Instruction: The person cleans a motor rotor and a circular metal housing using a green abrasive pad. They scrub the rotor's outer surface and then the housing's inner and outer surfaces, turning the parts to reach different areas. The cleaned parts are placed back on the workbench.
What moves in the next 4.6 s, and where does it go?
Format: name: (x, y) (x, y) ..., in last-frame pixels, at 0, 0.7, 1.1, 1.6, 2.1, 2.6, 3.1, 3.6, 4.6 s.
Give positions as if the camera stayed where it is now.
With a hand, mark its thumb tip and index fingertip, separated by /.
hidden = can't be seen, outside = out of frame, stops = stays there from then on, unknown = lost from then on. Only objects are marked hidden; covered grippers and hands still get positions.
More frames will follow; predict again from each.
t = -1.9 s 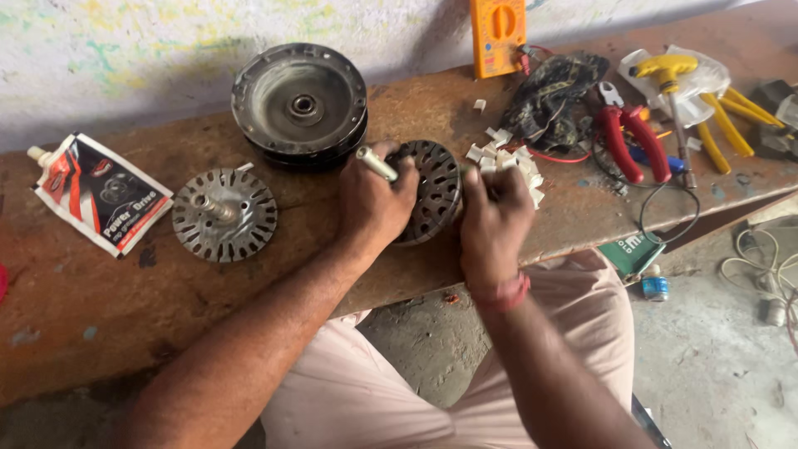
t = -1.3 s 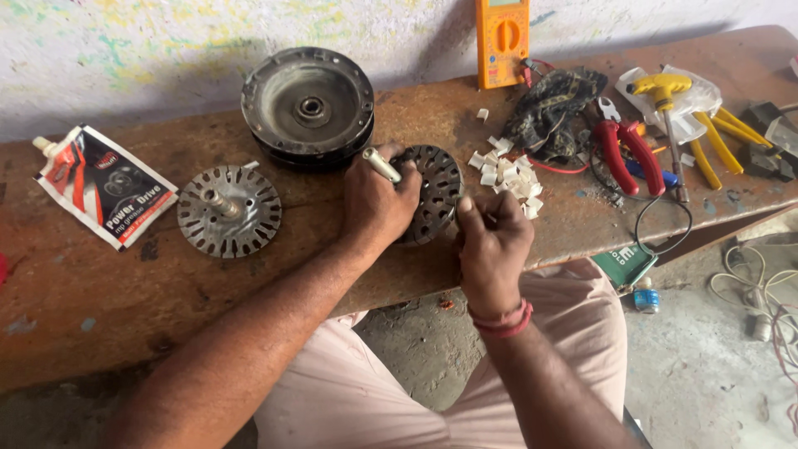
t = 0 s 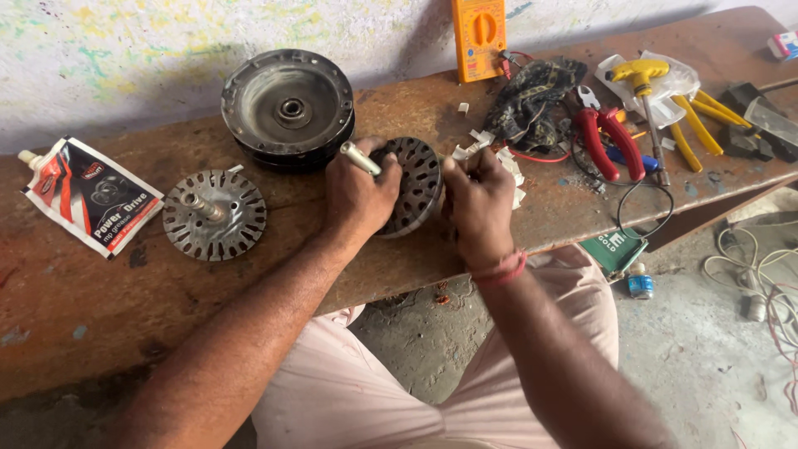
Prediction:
green abrasive strip: hidden hidden hidden hidden hidden hidden hidden (429, 227) (449, 218)
right hand: (444, 167)/(457, 184) (455, 176)/(467, 192) (448, 198)/(458, 207) (442, 179)/(456, 196) (446, 172)/(457, 192) (442, 161)/(462, 184) (448, 168)/(456, 182) (437, 210)/(449, 220) (447, 159)/(459, 177)

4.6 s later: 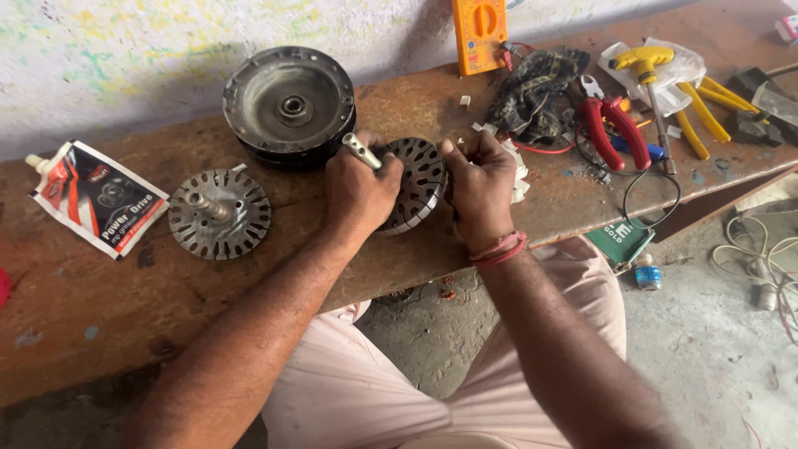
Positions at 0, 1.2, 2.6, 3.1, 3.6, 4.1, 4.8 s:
right hand: (446, 155)/(459, 173) (448, 154)/(460, 174) (444, 186)/(450, 194) (450, 173)/(460, 189) (444, 187)/(457, 205) (454, 181)/(462, 197) (447, 167)/(461, 188)

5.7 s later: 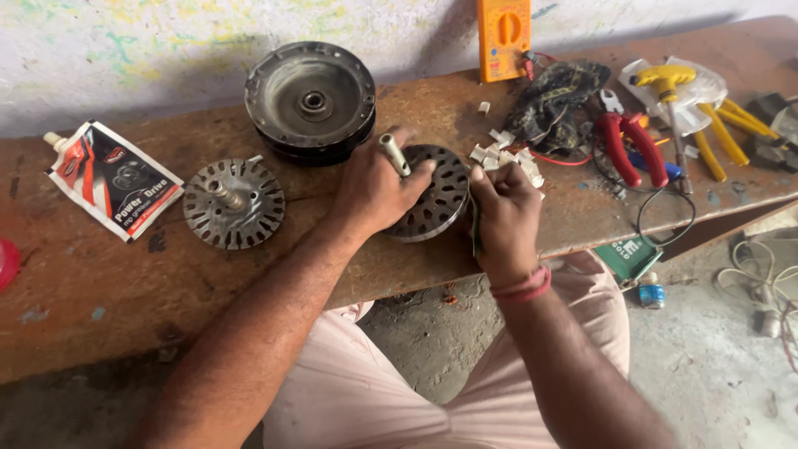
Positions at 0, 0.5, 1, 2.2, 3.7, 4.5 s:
slotted metal rotor with long silver shaft: (424, 192) (418, 184) (421, 183) (413, 193) (531, 98) (560, 109)
green abrasive strip: (475, 224) (440, 241) (459, 220) hidden (605, 155) (603, 159)
left hand: (428, 163)/(411, 131) (420, 153)/(412, 148) (415, 153)/(401, 135) (410, 161)/(406, 144) (524, 42)/(515, 67) (433, 92)/(407, 76)
right hand: (474, 175)/(483, 192) (450, 201)/(460, 215) (469, 167)/(481, 187) (568, 121)/(566, 142) (647, 113)/(641, 128) (640, 121)/(633, 135)

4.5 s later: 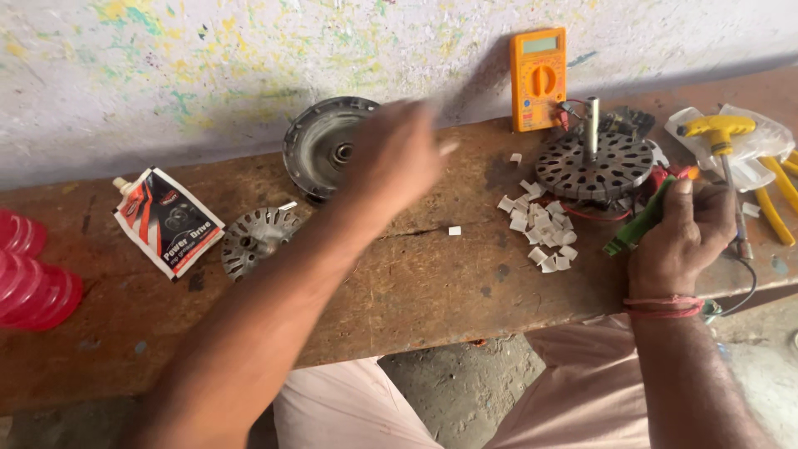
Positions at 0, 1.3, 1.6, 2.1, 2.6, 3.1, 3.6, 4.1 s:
green abrasive strip: (640, 221) (627, 217) (645, 214) (541, 268) (569, 263) (597, 257) (623, 251) (600, 258)
round grey metal housing cover: (337, 150) (453, 209) (448, 213) (447, 217) (447, 228) (449, 231) (450, 239) (454, 243)
left hand: (453, 151)/(430, 135) (428, 180)/(435, 185) (417, 175)/(427, 186) (433, 210)/(430, 183) (438, 210)/(432, 192) (440, 211)/(431, 196) (440, 210)/(428, 201) (442, 224)/(406, 201)
right hand: (682, 184)/(674, 198) (673, 180)/(669, 192) (680, 190)/(682, 192) (541, 243)/(543, 244) (476, 249)/(497, 250) (469, 219)/(490, 230) (632, 222)/(639, 220) (729, 186)/(744, 182)

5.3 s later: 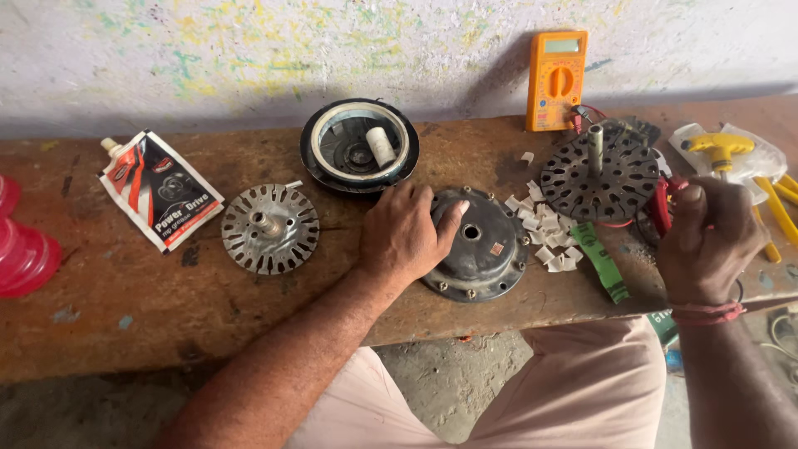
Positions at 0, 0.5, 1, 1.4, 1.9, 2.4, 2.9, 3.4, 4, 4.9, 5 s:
slotted metal rotor with long silver shaft: (598, 177) (620, 152) (532, 162) (532, 160) (532, 160) (532, 160) (532, 160) (532, 160) (532, 160) (567, 141) (569, 145)
green abrasive strip: (600, 261) (600, 261) (600, 261) (600, 261) (600, 261) (628, 238) (494, 195) (425, 183) hidden hidden hidden
round grey metal housing cover: (469, 244) (482, 248) (479, 247) (478, 247) (481, 247) (484, 248) (485, 246) (485, 246) (492, 242) (483, 244) (483, 246)
red-handled pliers: (663, 195) (663, 195) (663, 195) (663, 195) (740, 185) stops
left hand: (462, 208)/(426, 201) (466, 208)/(434, 201) (463, 211)/(429, 203) (467, 209)/(432, 198) (467, 212)/(434, 204) (469, 211)/(446, 192) (497, 206)/(497, 183) (401, 167)/(393, 161) (437, 219)/(446, 189) (448, 247)/(459, 232) (456, 246)/(465, 229)
right hand: (689, 186)/(689, 191) (647, 148)/(640, 159) (555, 151)/(544, 171) (699, 192)/(731, 195) (709, 210)/(746, 179) (642, 251)/(653, 247) (524, 210)/(527, 206) (529, 137)/(517, 138) (482, 229)/(481, 187) (519, 174)/(536, 167) (518, 174)/(548, 171)

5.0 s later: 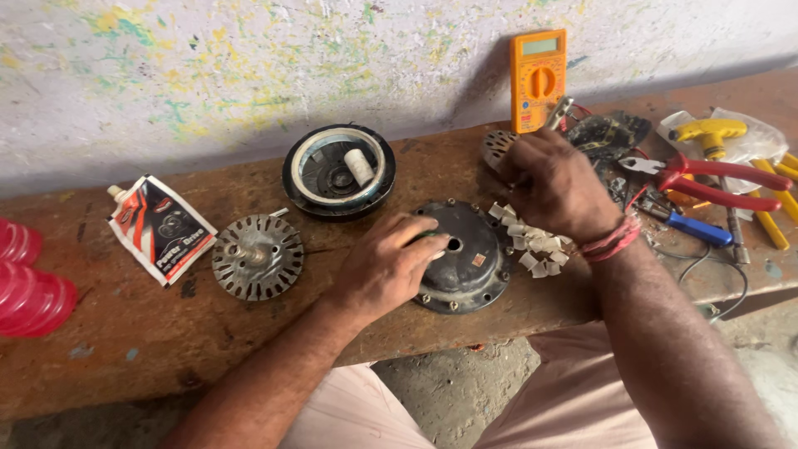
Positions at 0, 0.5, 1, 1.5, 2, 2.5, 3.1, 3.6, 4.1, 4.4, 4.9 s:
slotted metal rotor with long silver shaft: (524, 152) (530, 168) stops
green abrasive strip: hidden (439, 241) (422, 242) (431, 261) (406, 235) (417, 266) (421, 223) (421, 251) (414, 268) (405, 247) (382, 244)
round grey metal housing cover: (454, 256) (453, 259) (451, 258) (443, 260) (451, 253) (453, 257) (460, 252) (454, 256) (444, 253) (454, 280) (447, 279)
left hand: (434, 256)/(442, 240) (436, 285)/(425, 257) (476, 312)/(443, 241) (485, 336)/(444, 245) (507, 309)/(451, 221) (497, 349)/(444, 250) (512, 314)/(447, 224) (510, 345)/(448, 246) (508, 358)/(442, 246) (501, 339)/(433, 232) (451, 327)/(435, 247)
right hand: (488, 182)/(516, 177) (456, 238)/(454, 225) (470, 229)/(449, 201) (470, 233)/(448, 203) (477, 231)/(448, 194) (486, 233)/(454, 184) (484, 231)/(458, 184) (486, 229)/(459, 182) (484, 228)/(456, 183) (484, 238)/(451, 190) (458, 307)/(457, 240)

